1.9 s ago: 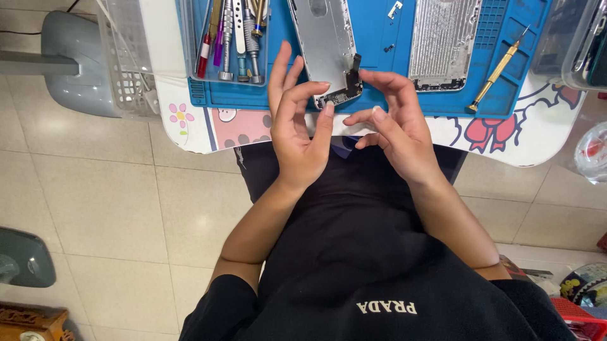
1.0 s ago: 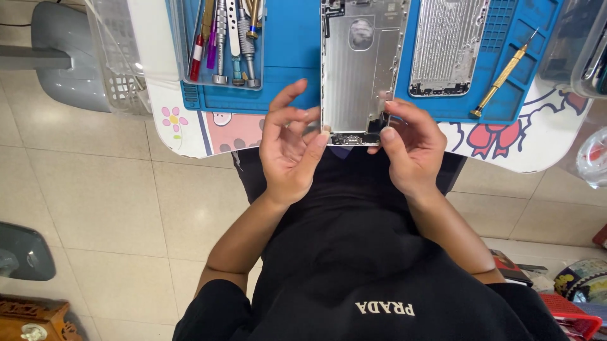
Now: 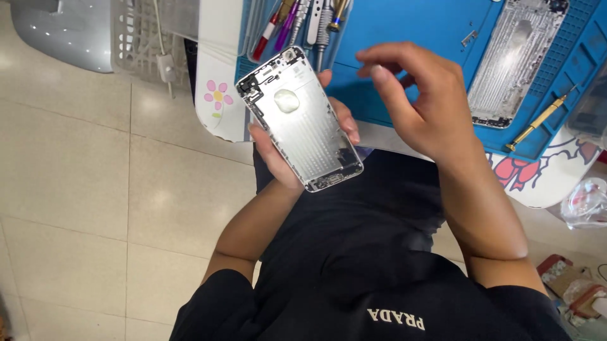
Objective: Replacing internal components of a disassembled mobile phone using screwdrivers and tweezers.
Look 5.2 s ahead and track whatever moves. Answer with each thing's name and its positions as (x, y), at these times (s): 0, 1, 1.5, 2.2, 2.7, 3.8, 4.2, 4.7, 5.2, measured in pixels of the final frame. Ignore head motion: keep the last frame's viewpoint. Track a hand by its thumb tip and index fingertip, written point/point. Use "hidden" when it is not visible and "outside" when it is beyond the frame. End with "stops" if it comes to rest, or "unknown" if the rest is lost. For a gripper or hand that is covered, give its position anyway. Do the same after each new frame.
silver phone housing with black corner cables: (300, 119) (316, 117) (315, 117) (370, 92) (389, 108) (393, 115) (397, 118) stops
black charging port flex cable: (340, 170) (345, 168) (343, 171) (374, 156) (361, 161) (349, 163) (352, 165) stops
curved metal tweezers: hidden hidden hidden (487, 104) (415, 150) (372, 154) (369, 158) (370, 156) (367, 161)
left hand: (240, 131)/(328, 80) (262, 124)/(349, 77) (262, 120)/(347, 73) (340, 61)/(408, 51) (374, 90)/(399, 129) (384, 97)/(393, 131) (387, 101)/(397, 136) (390, 103)/(397, 135) (391, 103)/(419, 121)
right hand: (376, 67)/(363, 53) outside outside (474, 122)/(488, 94) (422, 161)/(428, 141) (371, 164)/(369, 150) (374, 165)/(367, 153) (377, 167)/(373, 154) (374, 170)/(367, 156)

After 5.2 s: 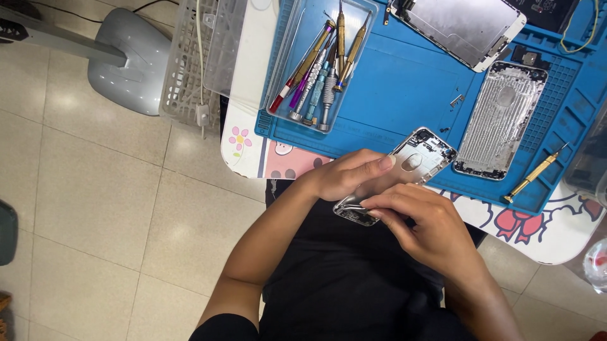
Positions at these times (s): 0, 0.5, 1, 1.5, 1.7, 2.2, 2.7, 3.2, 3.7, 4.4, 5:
silver phone housing with black corner cables: (398, 174) (395, 172) (365, 154) (303, 82) (303, 70) stops
bare silver ribbed phone housing: (500, 120) (500, 120) (500, 120) (500, 120) (500, 120) (500, 120) (500, 120) (500, 120) (500, 120) (511, 106) (485, 136)
black charging port flex cable: (357, 214) (356, 209) (398, 203) (393, 176) (394, 179) (398, 180) (395, 182) (382, 178) (424, 195) (498, 195) (493, 228)
curved metal tweezers: (366, 208) (372, 200) (420, 195) (410, 173) (412, 173) (414, 176) (415, 173) (390, 114) (372, 131) stops
left hand: (388, 161)/(417, 176) (383, 158)/(384, 186) (359, 143)/(380, 141) (298, 68)/(293, 38) (291, 60)/(277, 23) (328, 107)/(328, 85) (385, 174)/(383, 165) (377, 171)/(374, 166) (423, 203)/(422, 191) (498, 207)/(514, 166) (477, 201)/(494, 166)
right hand: (374, 217)/(368, 204) (378, 210)/(373, 197) (427, 199)/(429, 190) (414, 176)/(414, 166) (413, 176)/(413, 167) (415, 178)/(416, 168) (421, 176)/(424, 165) (401, 156)/(393, 116) (428, 196)/(434, 188) (523, 174)/(520, 172) (515, 213)/(507, 208)

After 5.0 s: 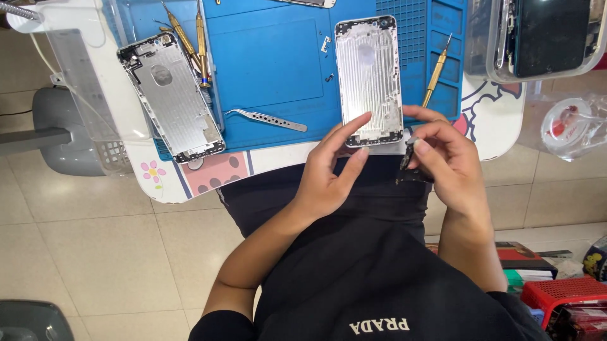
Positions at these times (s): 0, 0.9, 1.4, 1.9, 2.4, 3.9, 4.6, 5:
bare silver ribbed phone housing: (369, 81) (310, 208) (297, 189) (293, 149) (320, 156) (334, 166) (329, 161) (328, 154)
black charging port flex cable: (408, 165) (330, 239) (345, 262) (363, 226) (339, 214) hidden hidden hidden
left hand: (367, 154)/(368, 115) (279, 238)/(339, 176) (250, 214)/(329, 192) (238, 174)/(315, 133) (265, 177)/(337, 137) (279, 203)/(342, 155) (278, 189)/(339, 147) (275, 175)/(334, 149)
right hand: (419, 144)/(413, 141) (335, 234)/(333, 232) (352, 250)/(345, 248) (366, 214)/(364, 209) (341, 208)/(342, 200) (302, 218)/(291, 217) (299, 218)/(294, 220) (298, 229)/(296, 216)

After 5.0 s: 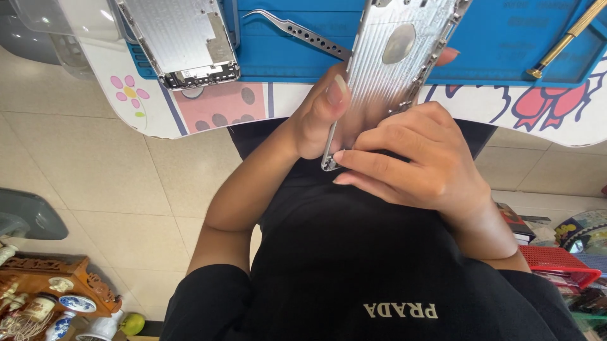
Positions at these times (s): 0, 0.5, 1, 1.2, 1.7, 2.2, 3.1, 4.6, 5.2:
bare silver ribbed phone housing: (389, 76) (384, 72) (385, 73) (386, 74) (388, 74) (386, 73) (456, 54) outside outside
gold precision screwdriver: (569, 36) (569, 36) (569, 36) (569, 36) (569, 36) (569, 36) (569, 36) (569, 36) (596, 0)
left hand: (331, 94)/(406, 70) (319, 85)/(423, 44) (323, 84)/(424, 41) (324, 86)/(429, 39) (325, 89)/(400, 66) (321, 85)/(423, 39) (401, 129)/(407, 39) (414, 111)/(444, 50) (412, 104)/(433, 89)
right hand: (338, 174)/(343, 158) (332, 167)/(338, 158) (333, 169)/(337, 159) (333, 171)/(339, 159) (332, 170)/(338, 162) (334, 172)/(340, 165) (383, 150)/(401, 141) (448, 80)/(467, 51) (530, 46)/(586, 2)

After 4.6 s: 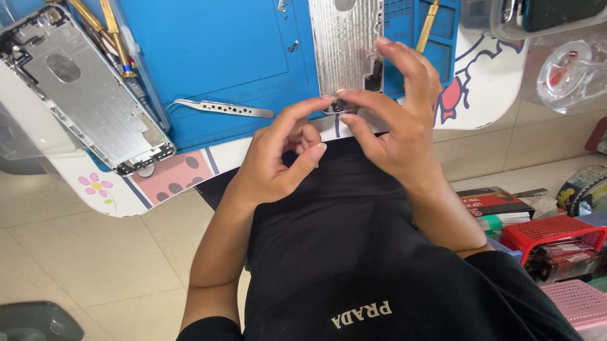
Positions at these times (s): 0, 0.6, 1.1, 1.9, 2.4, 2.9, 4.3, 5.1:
gold precision screwdriver: (429, 25) (417, 37) (429, 42) (414, 83) (429, 136) (430, 147) (307, 28) (290, 128)
left hand: (322, 148)/(325, 100) (320, 143)/(333, 127) (317, 151)/(330, 131) (316, 144)/(329, 129) (319, 141)/(330, 125) (329, 140)/(333, 122) (332, 150)/(338, 142) (247, 155)/(232, 124)
right hand: (343, 116)/(344, 94) (399, 74)/(416, 39) (418, 84)/(433, 35) (412, 114)/(402, 76) (444, 152)/(423, 155) (412, 189)/(414, 164) (309, 40)/(299, 31) (282, 141)/(285, 139)

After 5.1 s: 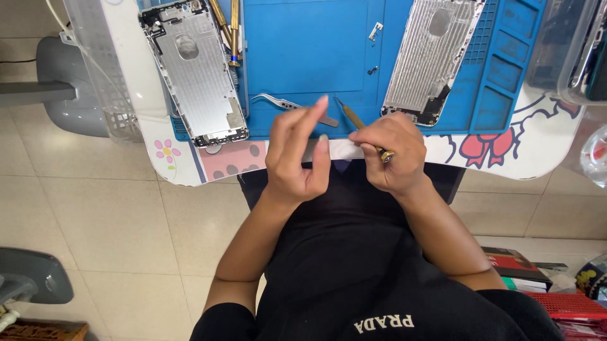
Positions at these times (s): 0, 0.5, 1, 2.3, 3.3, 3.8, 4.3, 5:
gold precision screwdriver: (364, 129) (367, 125) (379, 123) (419, 149) (416, 145) (416, 144) stops
left hand: (324, 142)/(327, 111) (332, 127)/(336, 90) (334, 126)/(333, 89) (366, 148)/(358, 132) (364, 148)/(358, 137) (364, 146)/(358, 135) (362, 144)/(354, 132) (362, 143)/(354, 132)
right hand: (355, 138)/(359, 136) (360, 134)/(360, 130) (382, 138)/(377, 131) (455, 158)/(437, 141) (451, 152)/(429, 138) (450, 152)/(428, 137) (445, 153)/(424, 137) (440, 150)/(422, 134)

